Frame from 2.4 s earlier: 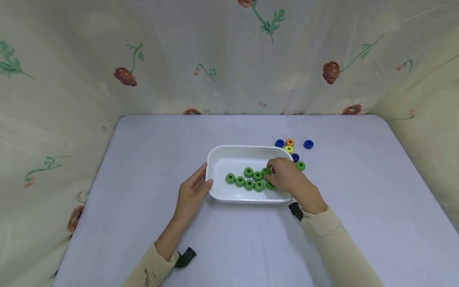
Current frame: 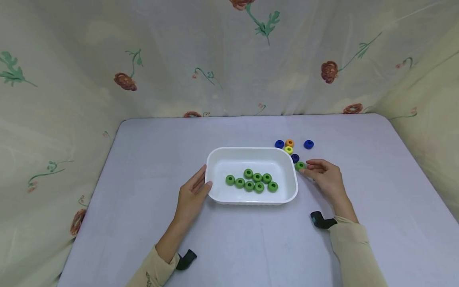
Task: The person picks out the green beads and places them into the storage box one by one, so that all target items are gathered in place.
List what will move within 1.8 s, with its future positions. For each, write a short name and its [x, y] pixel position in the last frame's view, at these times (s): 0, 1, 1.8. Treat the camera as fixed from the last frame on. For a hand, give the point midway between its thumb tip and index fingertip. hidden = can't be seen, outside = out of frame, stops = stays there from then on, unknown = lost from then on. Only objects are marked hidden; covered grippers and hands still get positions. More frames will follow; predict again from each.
green bead: [301, 166] [301, 166] [296, 156]
right hand: [304, 165] [302, 164] [296, 156]

